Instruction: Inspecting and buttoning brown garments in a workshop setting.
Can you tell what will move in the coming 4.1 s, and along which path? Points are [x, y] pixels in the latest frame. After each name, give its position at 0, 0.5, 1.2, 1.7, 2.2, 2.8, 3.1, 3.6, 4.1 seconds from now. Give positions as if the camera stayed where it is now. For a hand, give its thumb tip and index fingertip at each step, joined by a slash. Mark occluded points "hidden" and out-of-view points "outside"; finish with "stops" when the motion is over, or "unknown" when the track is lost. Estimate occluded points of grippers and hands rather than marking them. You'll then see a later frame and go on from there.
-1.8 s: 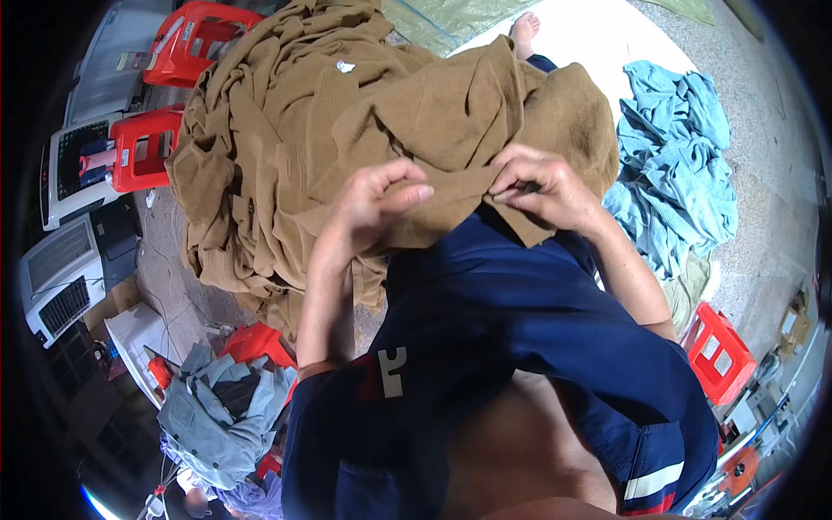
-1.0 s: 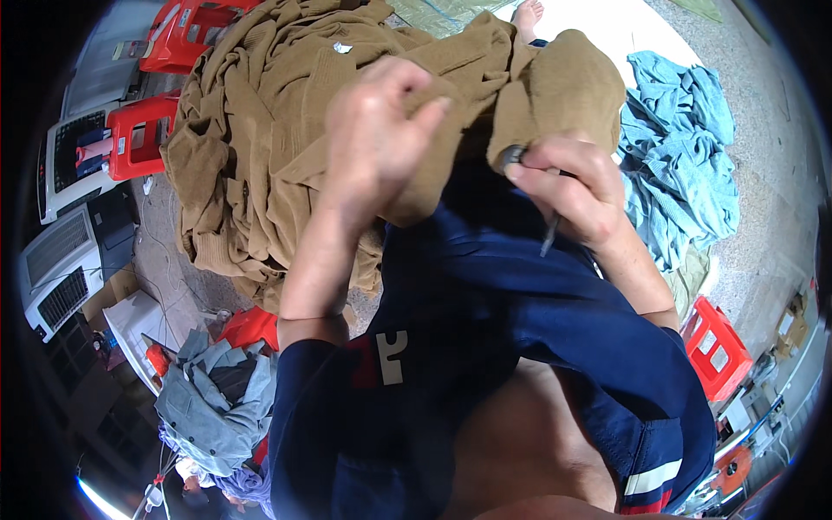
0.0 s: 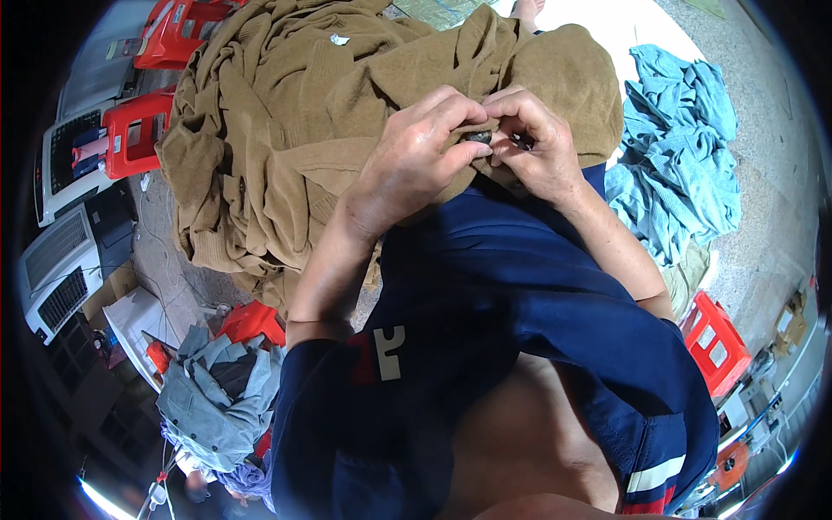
brown buttoned cardigan: [474, 84] [481, 82] [479, 82] [480, 83] [475, 88] [474, 86] [477, 97] [494, 101] [501, 105]
small black thread snips: [521, 140] [522, 138] [527, 137] [525, 131] [498, 133] [515, 136] [529, 150] [550, 175] [536, 183]
left hand: [485, 150]/[479, 119] [488, 150]/[483, 124] [492, 154]/[474, 130] [478, 152]/[461, 150] [400, 78]/[401, 82] [397, 79]/[393, 82] [467, 181]/[471, 174] [513, 156]/[508, 176] [508, 151]/[515, 174]
right hand: [486, 141]/[482, 113] [492, 138]/[493, 120] [500, 142]/[507, 133] [494, 143]/[502, 135] [484, 154]/[501, 120] [512, 142]/[509, 112] [537, 147]/[528, 134] [554, 185]/[552, 148] [543, 200]/[538, 170]

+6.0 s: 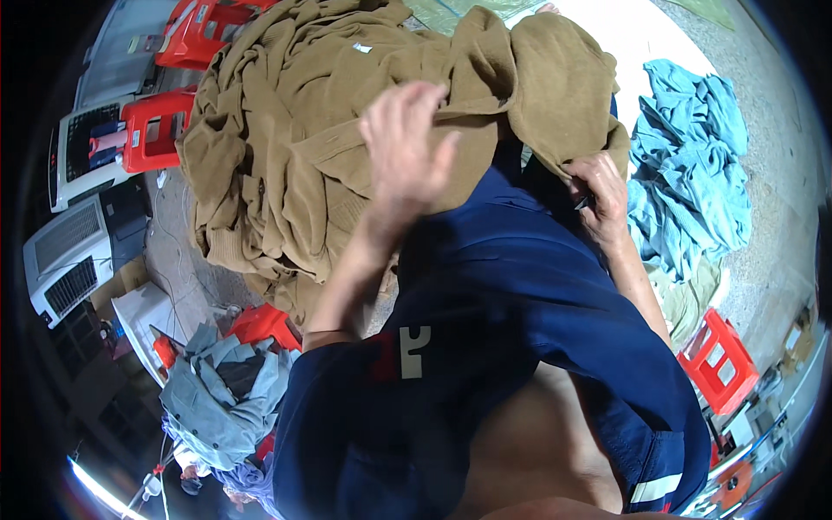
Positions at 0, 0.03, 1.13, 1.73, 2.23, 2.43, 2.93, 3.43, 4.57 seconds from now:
brown buttoned cardigan: [481, 110] [479, 111] [478, 91] [476, 97] [471, 85] [473, 83] [476, 102] [484, 107] [468, 98]
small black thread snips: [582, 203] [580, 204] [490, 224] [509, 197] [519, 160] [532, 151] [552, 163] hidden [516, 154]
left hand: [461, 130]/[452, 101] [443, 126]/[438, 100] [488, 144]/[489, 135] [481, 171]/[481, 146] [483, 164]/[468, 144] [484, 159]/[467, 145] [419, 161]/[410, 151] [435, 174]/[423, 166] [472, 177]/[454, 158]
right hand: [569, 181]/[570, 168] [569, 183]/[569, 170] [488, 193]/[483, 187] [492, 171]/[493, 167] [494, 148]/[496, 139] [500, 148]/[503, 138] [544, 160]/[543, 141] [549, 169]/[553, 161] [487, 157]/[498, 149]

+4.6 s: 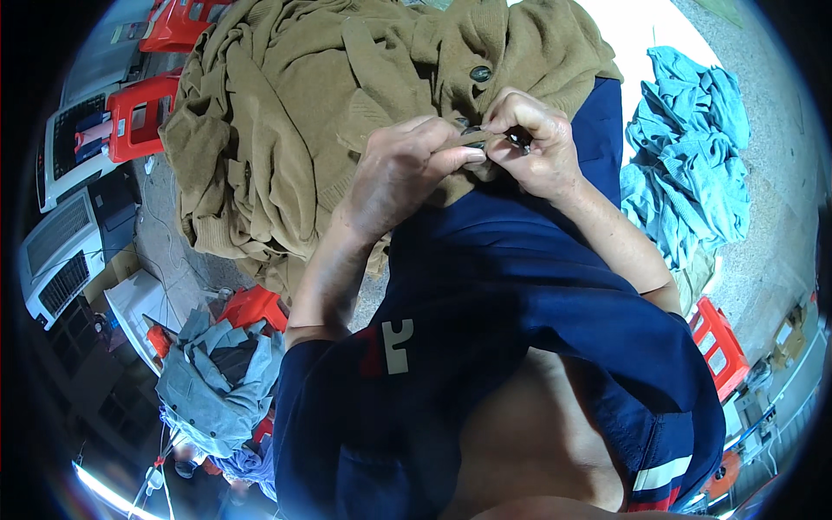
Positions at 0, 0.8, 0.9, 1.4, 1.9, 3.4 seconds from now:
brown buttoned cardigan: [468, 78] [477, 99] [483, 100] [480, 87] [464, 85] [454, 123]
small black thread snips: [517, 139] [594, 149] [603, 159] [543, 198] [514, 135] hidden
left hand: [470, 162]/[451, 142] [360, 166]/[349, 160] [370, 176]/[361, 163] [497, 145]/[491, 124] [475, 170]/[460, 133] [438, 248]/[441, 237]
right hand: [487, 140]/[498, 133] [572, 142]/[573, 129] [572, 144]/[579, 136] [503, 157]/[523, 154] [482, 156]/[486, 137] [522, 139]/[522, 122]

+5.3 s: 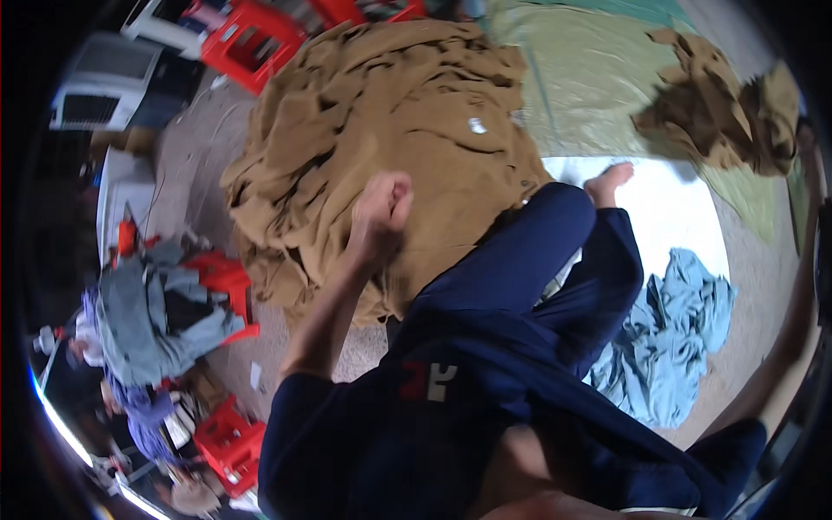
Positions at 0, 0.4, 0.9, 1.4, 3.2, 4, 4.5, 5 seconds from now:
brown buttoned cardigan: hidden hidden [375, 194] [439, 204] [563, 308] [532, 273] [550, 259] [553, 266]
left hand: [405, 194]/[403, 183] [393, 131]/[367, 115] [516, 247]/[521, 226] [368, 212]/[356, 167] [402, 352]/[404, 320] [446, 237]/[437, 208] [558, 310]/[551, 311] [576, 319]/[574, 324]
right hand: [764, 182]/[757, 185] [589, 216]/[585, 214] [575, 205]/[571, 183] [761, 301]/[758, 285] [692, 399]/[724, 343] [567, 344]/[580, 338] [588, 349]/[587, 337] [575, 346]/[585, 348]

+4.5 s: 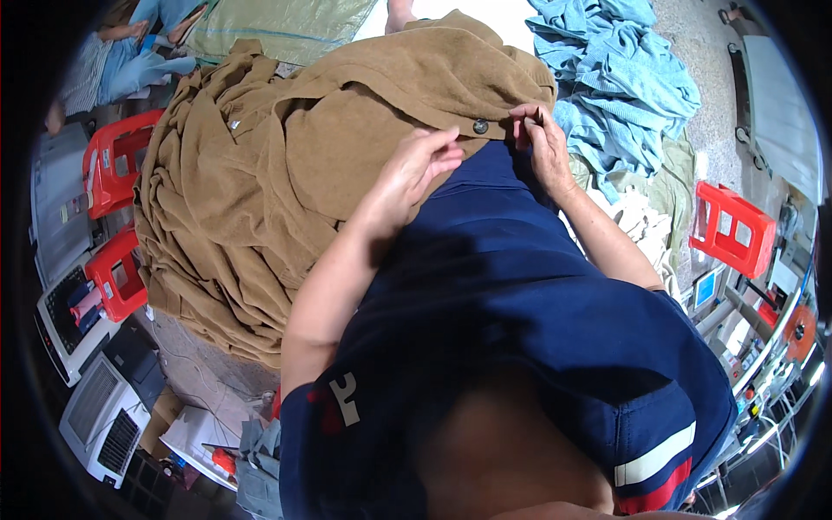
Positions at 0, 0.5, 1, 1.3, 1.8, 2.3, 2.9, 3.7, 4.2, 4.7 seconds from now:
left hand: [456, 129]/[456, 139] [476, 114]/[481, 119] [480, 115]/[480, 117] [480, 114]/[476, 117] [481, 118]/[477, 117] [481, 118]/[476, 116] [480, 119]/[476, 122] [484, 119]/[481, 126] [484, 120]/[476, 129] [490, 117]/[489, 116]
right hand: [525, 122]/[511, 116] [506, 131]/[517, 122] [504, 130]/[518, 123] [507, 131]/[519, 125] [506, 130]/[517, 127] [508, 129]/[521, 125] [503, 132]/[515, 126] [503, 131]/[512, 116] [502, 132]/[508, 121] [515, 134]/[529, 120]

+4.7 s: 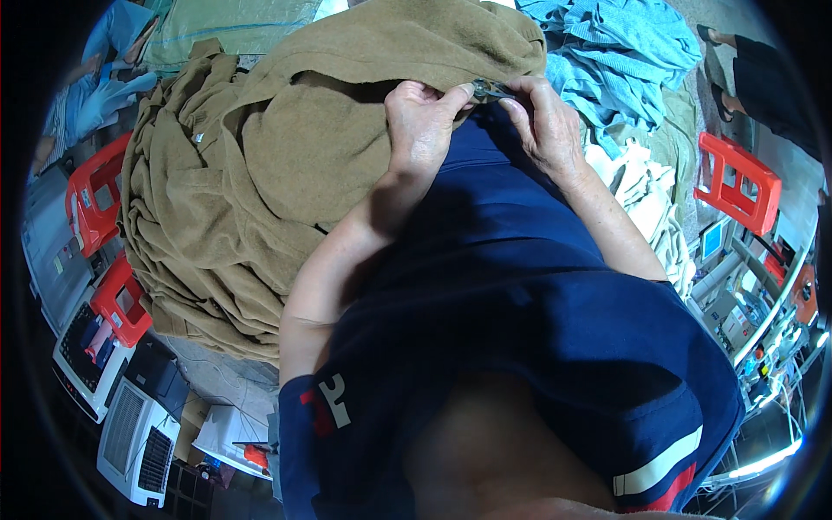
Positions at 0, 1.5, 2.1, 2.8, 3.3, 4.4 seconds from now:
brown buttoned cardigan: [374, 86] [344, 112] [353, 116] [303, 144] [324, 181] [299, 184]
small black thread snips: [498, 92] hidden [504, 75] hidden hidden hidden
left hand: [469, 86]/[469, 85] [423, 94]/[411, 90] [327, 244]/[310, 248] unknown
right hand: [501, 102]/[515, 86] [531, 49]/[524, 39] [505, 80]/[503, 61] unknown

